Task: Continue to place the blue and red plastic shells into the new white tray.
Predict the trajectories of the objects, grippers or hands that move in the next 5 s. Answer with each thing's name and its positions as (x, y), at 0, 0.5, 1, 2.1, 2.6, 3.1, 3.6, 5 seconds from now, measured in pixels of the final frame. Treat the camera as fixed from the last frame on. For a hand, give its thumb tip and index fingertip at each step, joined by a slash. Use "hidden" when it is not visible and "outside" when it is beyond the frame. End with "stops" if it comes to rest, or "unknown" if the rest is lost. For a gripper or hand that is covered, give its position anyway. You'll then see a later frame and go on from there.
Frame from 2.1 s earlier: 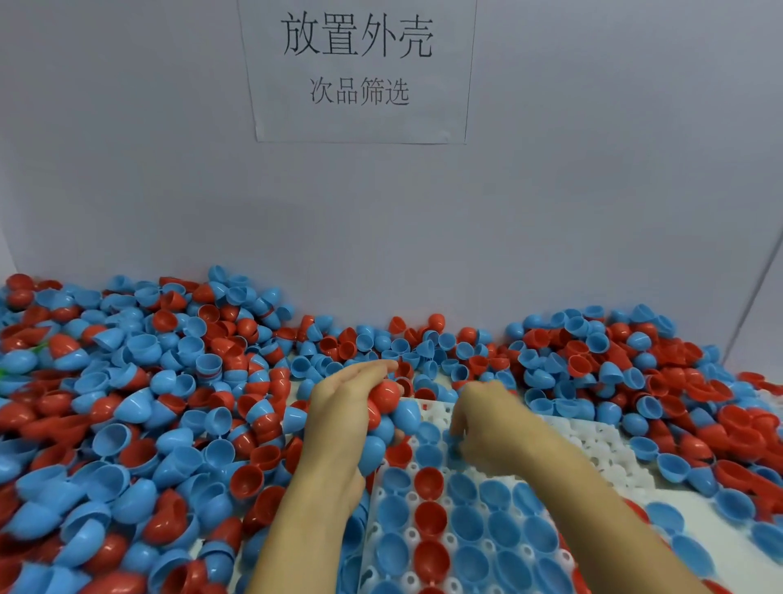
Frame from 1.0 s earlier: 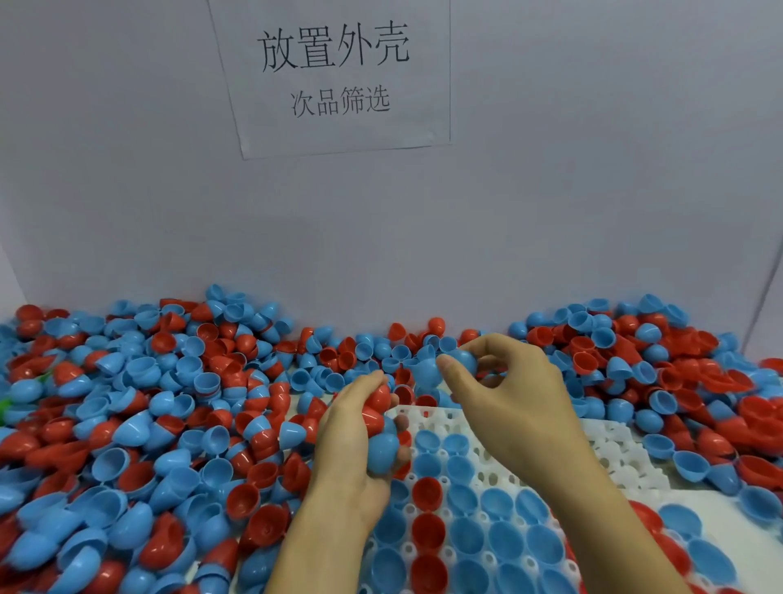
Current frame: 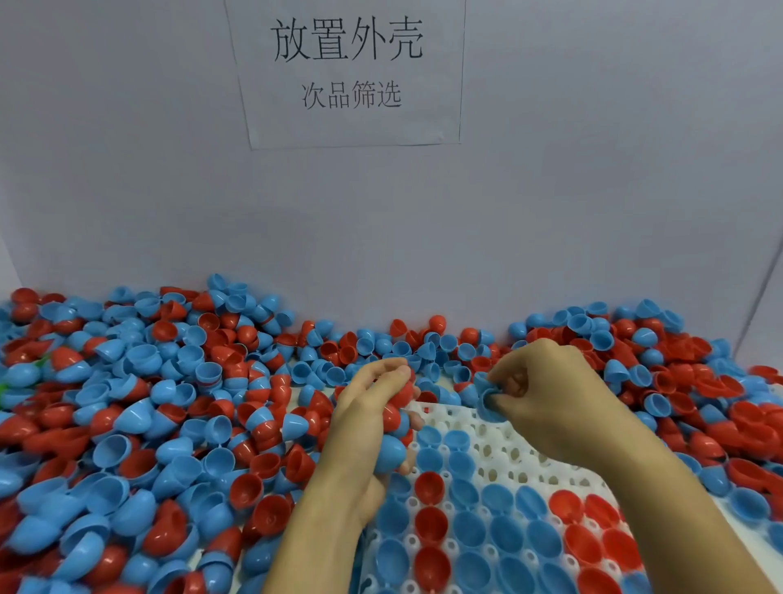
handful of red and blue shells: (394, 425) (389, 417) (411, 432) (441, 431) (420, 427) (433, 430) (463, 426) (442, 462)
blue plastic shell: (492, 405) (488, 456) hidden hidden hidden hidden hidden hidden
red plastic shell: hidden hidden (416, 417) (475, 416) (521, 467) stops
red plastic shell: hidden hidden hidden (481, 382) (514, 442) stops
red plastic shell: hidden hidden hidden hidden hidden hidden (497, 383) (557, 435)
red plastic shell: hidden hidden hidden hidden hidden hidden (464, 409) (548, 413)
left hand: (413, 367)/(417, 364) (390, 366)/(411, 362) (421, 379)/(437, 370) (478, 374)/(476, 391) (421, 385)/(440, 367) (439, 383)/(440, 373) (514, 406)/(490, 366) (460, 377)/(479, 407)
right hand: (489, 393)/(482, 393) (501, 454)/(484, 441) (424, 399)/(424, 403) (464, 400)/(459, 402) (537, 448)/(518, 440) (520, 424)/(514, 429) (492, 378)/(493, 375) (562, 421)/(545, 411)

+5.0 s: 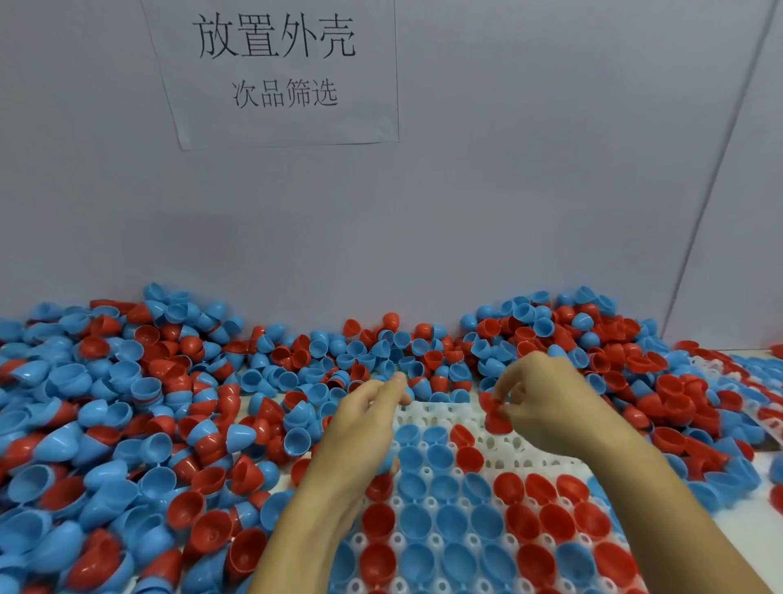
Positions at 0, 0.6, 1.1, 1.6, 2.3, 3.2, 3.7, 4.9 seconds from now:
red plastic shell: (498, 421) (499, 460) (499, 460) (499, 460) (499, 460) (499, 460) hidden hidden
red plastic shell: (491, 400) hidden hidden (489, 436) (489, 436) (489, 436) hidden hidden
blue plastic shell: hidden (413, 424) (451, 412) (475, 404) (529, 457) (548, 451) hidden hidden
blue plastic shell: hidden hidden (430, 388) (467, 387) (519, 435) (537, 427) hidden hidden
left hand: (402, 373)/(421, 401) (408, 392)/(404, 387) (422, 385)/(422, 372) (439, 384)/(439, 373) (381, 373)/(395, 371) (278, 327)/(300, 278) (335, 322)/(333, 315) (296, 307)/(296, 300)
right hand: (504, 408)/(489, 399) (436, 409)/(430, 389) (457, 399)/(455, 403) (477, 390)/(466, 380) (537, 442)/(507, 427) (328, 375)/(255, 441) (509, 312)/(448, 330) (488, 332)/(452, 345)

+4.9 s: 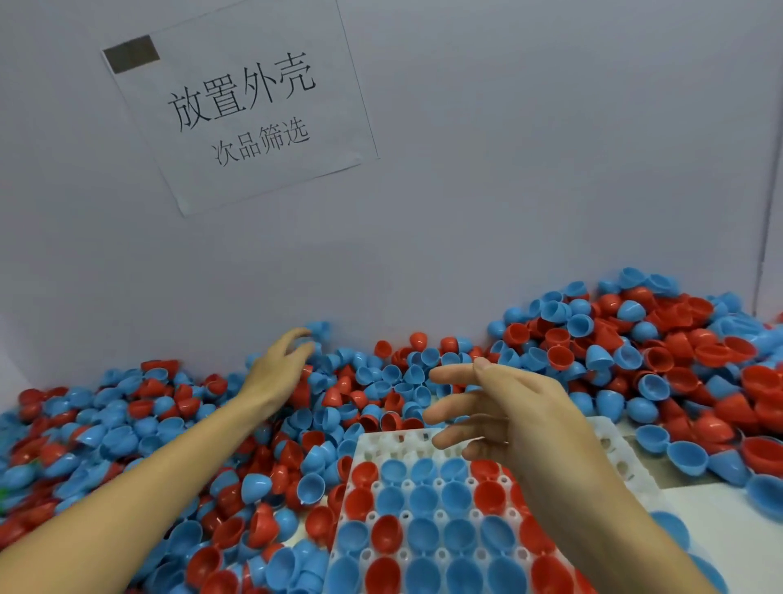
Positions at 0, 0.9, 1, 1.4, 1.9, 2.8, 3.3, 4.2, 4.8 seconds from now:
handful of red and blue shells: hidden hidden hidden hidden hidden hidden (315, 376) (259, 365) (378, 479)
left hand: (308, 343)/(310, 334) (362, 395)/(330, 364) (368, 389)/(331, 361) (356, 377)/(322, 365) (342, 380)/(310, 353) (323, 378)/(292, 338) (343, 393)/(300, 368) (259, 346)/(261, 340) (387, 447)/(399, 426)
right hand: (475, 356)/(431, 378) (462, 368)/(419, 388) (462, 366)/(418, 388) (462, 367)/(421, 387) (464, 368)/(423, 388) (453, 377)/(415, 396) (451, 379)/(411, 398) (440, 385)/(403, 406) (411, 401)/(402, 394)

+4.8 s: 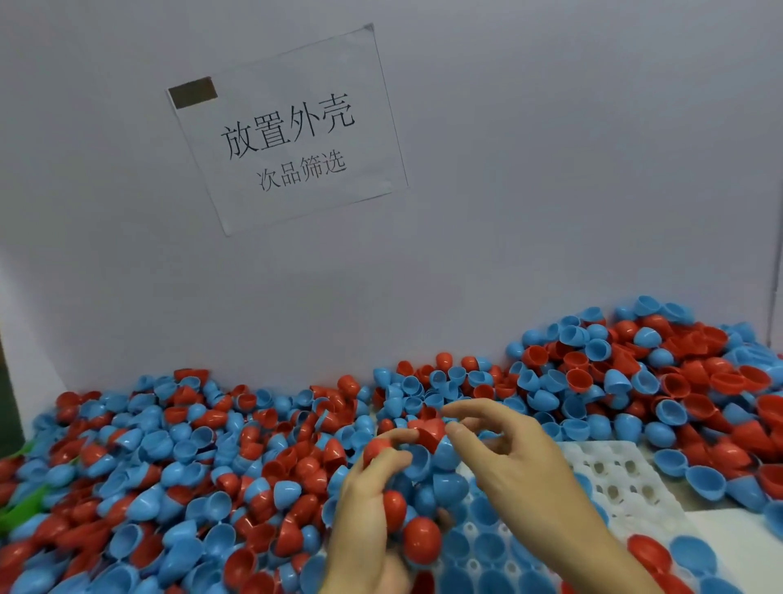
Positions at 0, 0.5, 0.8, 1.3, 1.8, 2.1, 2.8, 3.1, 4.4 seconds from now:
handful of red and blue shells: (414, 487) (424, 499) (425, 502) (435, 511) (409, 501) (398, 499) (397, 499) (396, 499) (418, 511)
red plastic shell: (428, 431) (451, 437) (457, 441) (483, 457) (512, 445) (529, 437) (621, 515) stops
red plastic shell: hidden hidden (441, 439) (463, 456) (486, 429) (518, 409) (608, 484) (607, 483) hidden
blue plastic shell: (448, 456) (470, 461) (473, 467) (496, 488) (496, 477) (506, 523) (506, 523) (506, 523) hidden
blue plastic shell: (449, 489) (465, 493) (466, 496) (479, 515) (468, 507) (480, 550) (480, 550) (480, 550) hidden
blue plastic shell: hidden hidden hidden hidden hidden (397, 479) (395, 480) (395, 479) (418, 450)
left hand: (423, 457)/(432, 439) (427, 452)/(434, 444) (429, 449)/(434, 442) (453, 470)/(461, 455) (424, 464)/(428, 453) (414, 455)/(414, 443) (409, 450)/(410, 441) (409, 450)/(410, 441) (435, 455)/(443, 449)
right hand: (445, 415)/(436, 408) (467, 407)/(457, 413) (470, 413)/(461, 431) (497, 443)/(467, 437) (518, 437)/(478, 423) (523, 421)/(512, 409) (633, 502)/(605, 484) (632, 494)/(601, 485) (461, 457)/(428, 436)

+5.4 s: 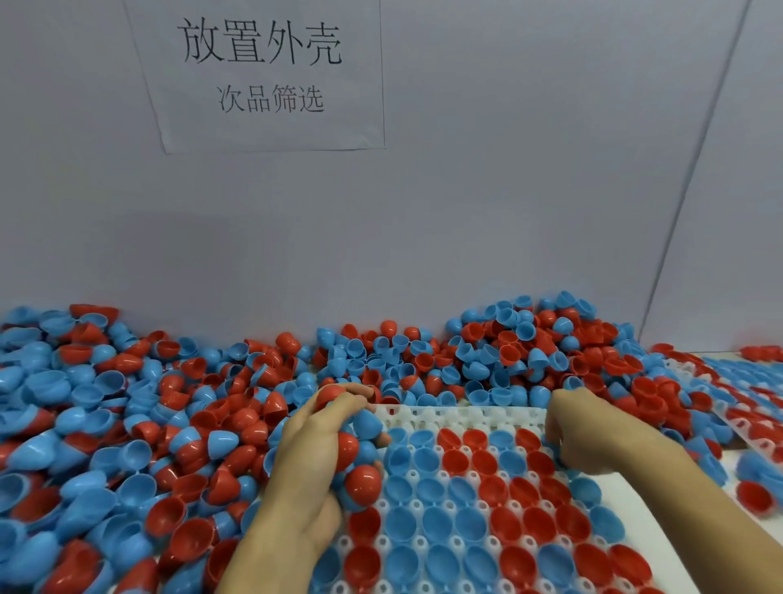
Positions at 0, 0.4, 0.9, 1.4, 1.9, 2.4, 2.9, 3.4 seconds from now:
handful of red and blue shells: (356, 446) (343, 443) (338, 441) (347, 446) (352, 449) (364, 456) (387, 480) (385, 474)
blue plastic shell: hidden hidden (411, 440) (416, 405) (334, 285) hidden hidden hidden
red plastic shell: (330, 394) (313, 392) (308, 394) (317, 396) (327, 399) (337, 393) (373, 395) (410, 398)
left hand: (371, 396)/(377, 394) (352, 389)/(359, 386) (347, 390)/(352, 388) (355, 392)/(362, 392) (365, 398)/(368, 398) (384, 383)/(393, 402) (418, 387)/(443, 424) (411, 388)/(434, 421)
right hand: (567, 447)/(555, 442) (553, 428)/(536, 418) (394, 436)/(380, 428) (419, 404)/(408, 395) (429, 358)/(465, 265) (409, 384)/(397, 361) (388, 416)/(379, 398) (405, 381)/(394, 374)

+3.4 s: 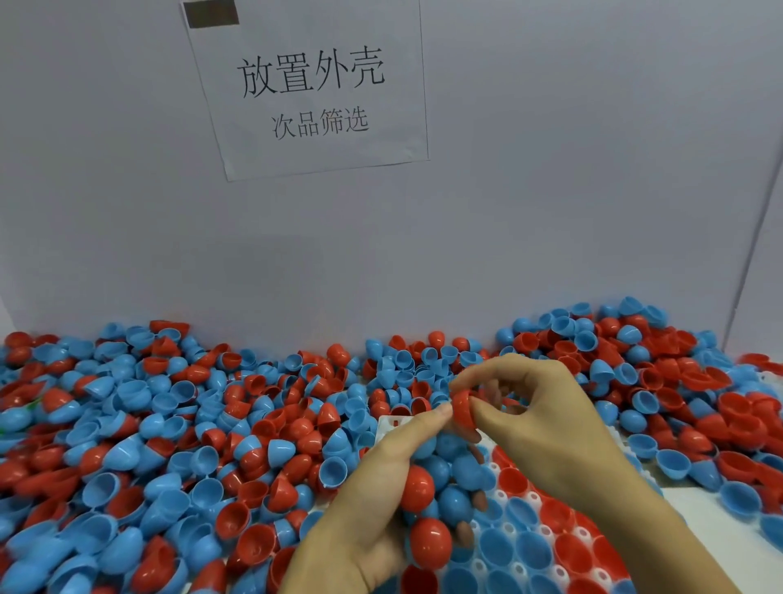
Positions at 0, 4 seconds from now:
handful of red and blue shells: (440, 492) (367, 444)
left hand: (464, 403)/(490, 438) (380, 390)/(373, 384)
right hand: (457, 395)/(446, 388) (442, 401)/(440, 398)

